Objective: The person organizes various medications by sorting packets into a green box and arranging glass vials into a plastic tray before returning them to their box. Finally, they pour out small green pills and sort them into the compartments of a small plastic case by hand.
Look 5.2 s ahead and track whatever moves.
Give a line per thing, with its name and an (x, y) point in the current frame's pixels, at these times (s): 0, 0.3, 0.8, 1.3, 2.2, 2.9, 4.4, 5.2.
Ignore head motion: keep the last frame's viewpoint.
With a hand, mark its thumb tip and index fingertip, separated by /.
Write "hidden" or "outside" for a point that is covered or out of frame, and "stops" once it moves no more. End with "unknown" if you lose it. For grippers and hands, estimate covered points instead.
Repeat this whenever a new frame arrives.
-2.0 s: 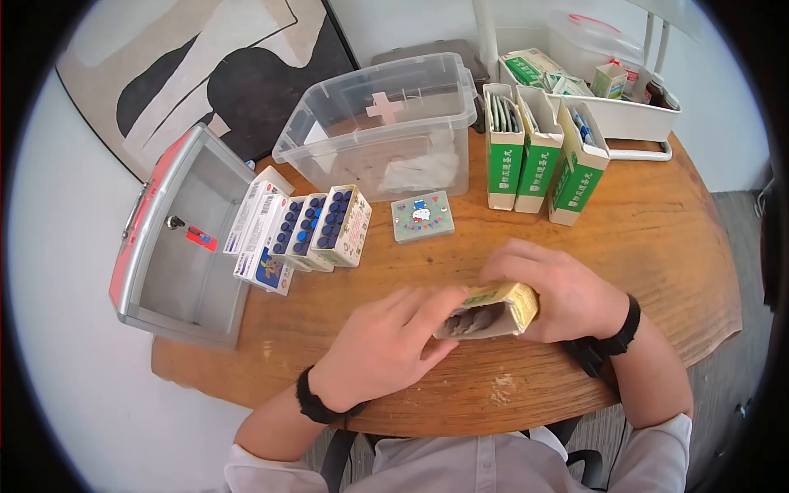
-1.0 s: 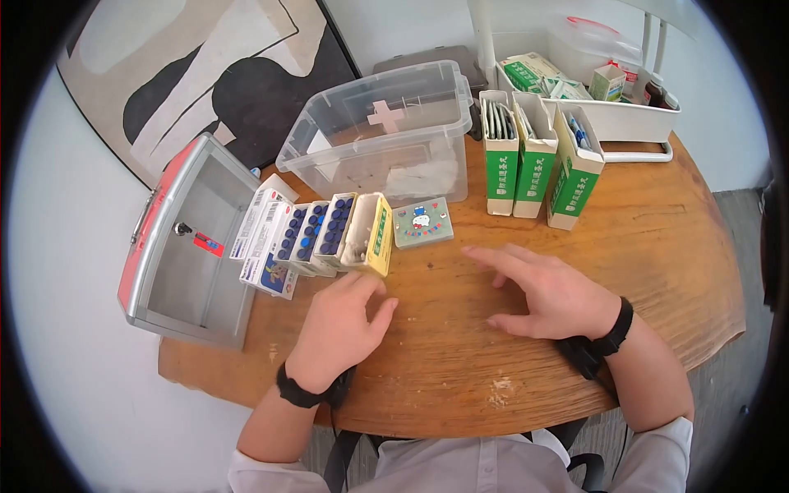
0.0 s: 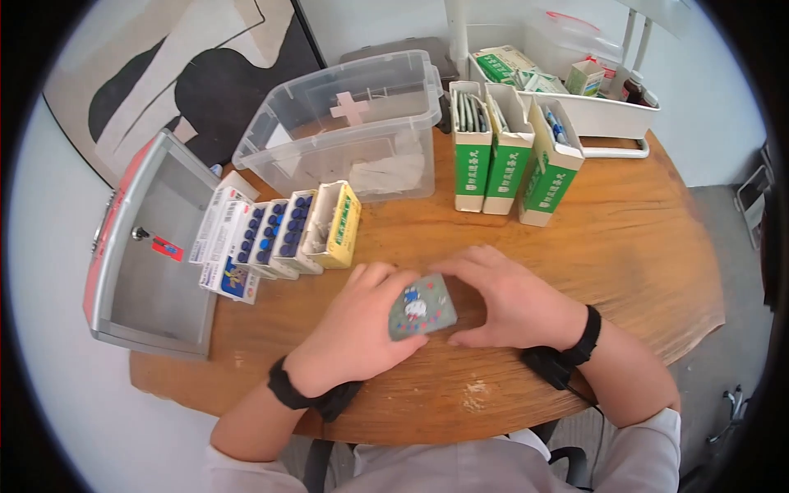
Hello Kitty plastic pill case: (420, 307) (421, 325) (415, 326) (435, 348) (440, 361) (399, 274) (430, 401) (417, 394)
left hand: (421, 337)/(412, 272) (419, 355)/(414, 292) (416, 358)/(409, 308) (427, 378)/(420, 327) (418, 394)/(420, 347) (399, 311)/(391, 254) (396, 449)/(426, 434) (390, 357)/(392, 349)
right hand: (457, 339)/(438, 263) (455, 351)/(445, 299) (449, 353)/(439, 299) (456, 367)/(452, 318) (458, 378)/(427, 330) (427, 290)/(424, 281) (474, 331)/(465, 296) (461, 376)/(459, 366)

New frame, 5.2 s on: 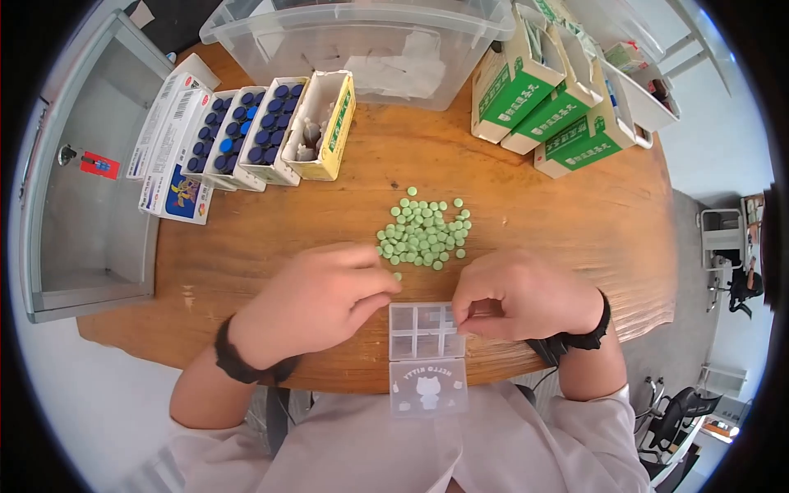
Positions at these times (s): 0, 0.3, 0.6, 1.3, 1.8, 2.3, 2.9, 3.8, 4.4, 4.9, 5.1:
small green pill: (397, 276) (397, 276) (397, 276) (405, 282) (402, 293) (400, 303) (398, 301) hidden hidden hidden hidden
left hand: (385, 299)/(389, 290) (384, 278)/(386, 270) (374, 286)/(380, 282) (392, 293)/(399, 284) (388, 303)/(390, 297) (390, 301)/(392, 293) (368, 260)/(366, 251) (375, 271)/(390, 264) (383, 313)/(394, 311) (379, 279)/(395, 271) (374, 269)/(387, 260)
right hand: (467, 328)/(467, 317) (458, 307)/(458, 301) (478, 257)/(478, 244) (479, 286)/(478, 278) (472, 257)/(472, 239) (490, 255)/(481, 239) (473, 286)/(469, 274) (471, 260)/(462, 248) (466, 291)/(453, 285) (471, 264)/(466, 256) (472, 260)/(466, 250)

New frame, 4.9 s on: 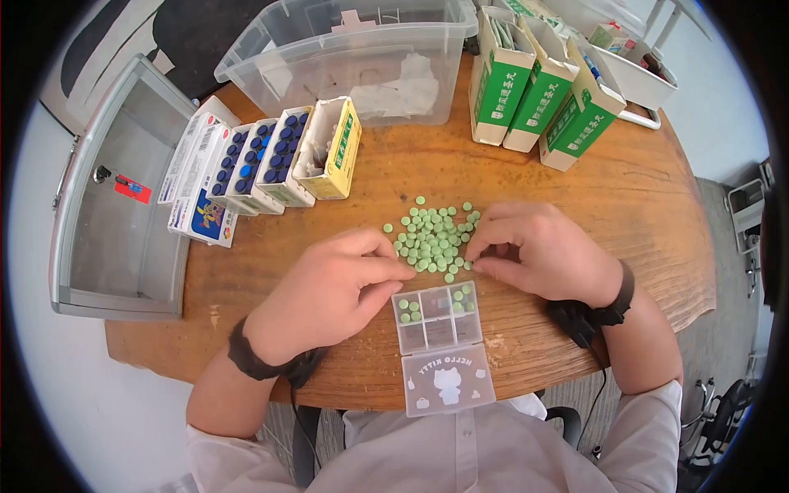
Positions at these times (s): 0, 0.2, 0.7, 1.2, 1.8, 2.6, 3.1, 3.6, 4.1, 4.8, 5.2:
left hand: (392, 287)/(407, 276) (387, 277)/(398, 266) (389, 286)/(387, 282) (388, 284)/(396, 270) (389, 290)/(388, 281) (385, 290)/(381, 286) (392, 277)/(397, 262) (384, 280)/(387, 273) (394, 295)/(403, 288) (388, 282)/(386, 272) (394, 302)/(399, 289)
right hand: (485, 264)/(478, 256) (486, 260)/(478, 250) (484, 265)/(480, 255) (476, 274)/(462, 265) (478, 275)/(477, 266) (480, 284)/(472, 271) (479, 264)/(464, 255) (482, 262)/(479, 253) (480, 268)/(470, 257) (484, 254)/(486, 244) (481, 256)/(477, 245)

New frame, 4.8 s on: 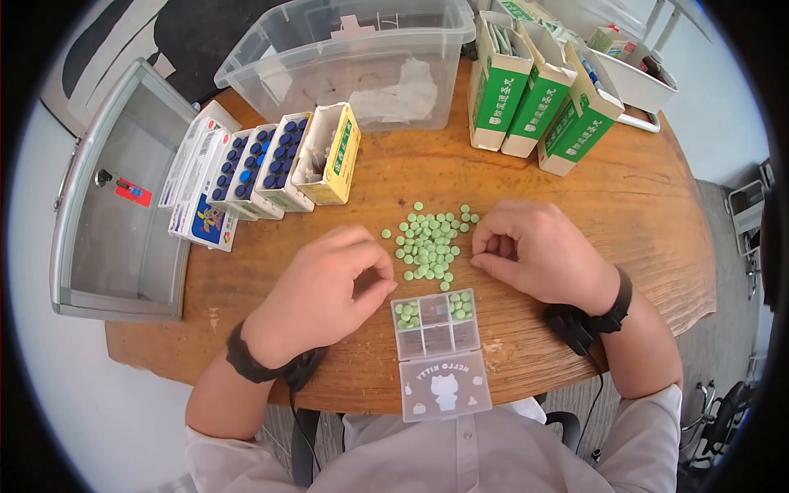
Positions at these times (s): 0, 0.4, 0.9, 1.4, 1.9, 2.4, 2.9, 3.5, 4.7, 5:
small green pill: (465, 208) (465, 208) (465, 208) (465, 208) (465, 208) (465, 208) (465, 208) (477, 232) hidden hidden
small green pill: hidden hidden (474, 212) (474, 212) (474, 198) (484, 174) (484, 174) (484, 174) (493, 213) (485, 220)
left hand: (386, 287)/(384, 277) (391, 307)/(397, 294) (383, 287)/(398, 277) (386, 286)/(385, 277) (383, 280)/(392, 267) (385, 284)/(383, 280) (395, 324)/(404, 316) (386, 292)/(392, 286) (378, 277)/(399, 258) (373, 271)/(385, 260)
right hand: (482, 260)/(484, 250) (478, 262)/(475, 250) (493, 258)/(490, 241) (504, 273)/(504, 264) (487, 243)/(477, 226) (482, 274)/(477, 261) (478, 309)/(469, 298) (491, 241)/(484, 227) (502, 227)/(488, 208) (496, 225)/(490, 214)

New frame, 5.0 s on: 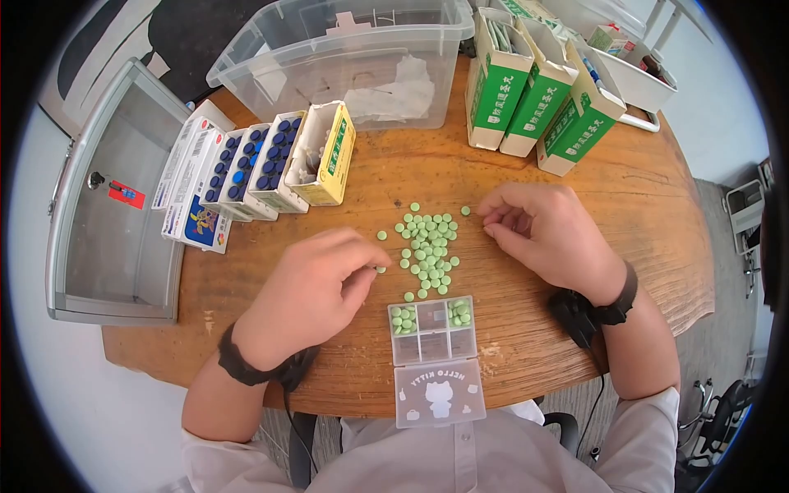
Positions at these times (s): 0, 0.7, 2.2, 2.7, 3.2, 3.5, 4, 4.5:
left hand: (368, 274)/(381, 263) (401, 351)/(402, 318) (402, 333)/(407, 301) (381, 293)/(384, 285) (386, 292)/(408, 275) (381, 292)/(398, 279) (384, 298)/(393, 292) (384, 316)/(397, 308)
right hand: (494, 227)/(488, 215) (470, 329)/(456, 300) (472, 266)/(460, 246) (481, 284)/(475, 273) (468, 281)/(450, 270) (471, 282)/(462, 273) (475, 280)/(474, 271) (474, 345)/(471, 337)

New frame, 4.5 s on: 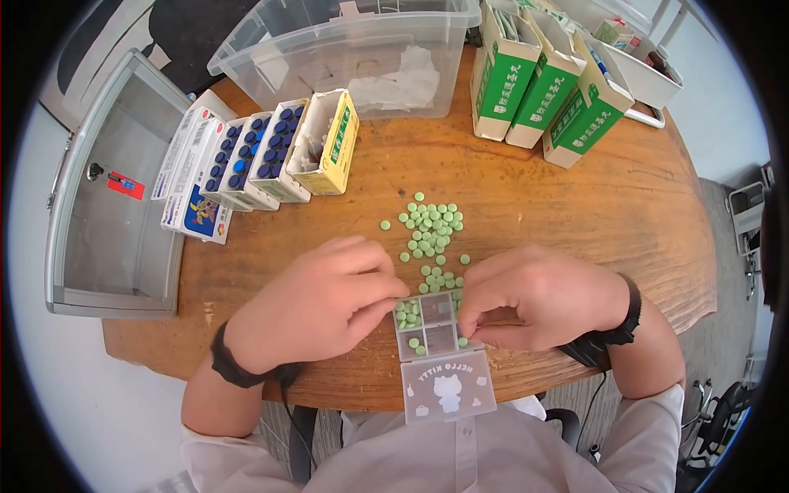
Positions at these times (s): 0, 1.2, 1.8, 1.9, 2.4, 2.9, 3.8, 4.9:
left hand: (387, 308)/(401, 299) (390, 296)/(425, 290) (383, 296)/(391, 294) (393, 333)/(401, 333) (419, 361)/(442, 307) (389, 286)/(418, 277) (389, 278)/(409, 259) (393, 347)/(403, 348)
right hand: (479, 338)/(476, 330) (482, 275)/(476, 265) (493, 273)/(485, 257) (487, 301)/(477, 283) (480, 259)/(461, 254) (478, 275)/(463, 268) (479, 270)/(459, 262) (485, 314)/(483, 310)

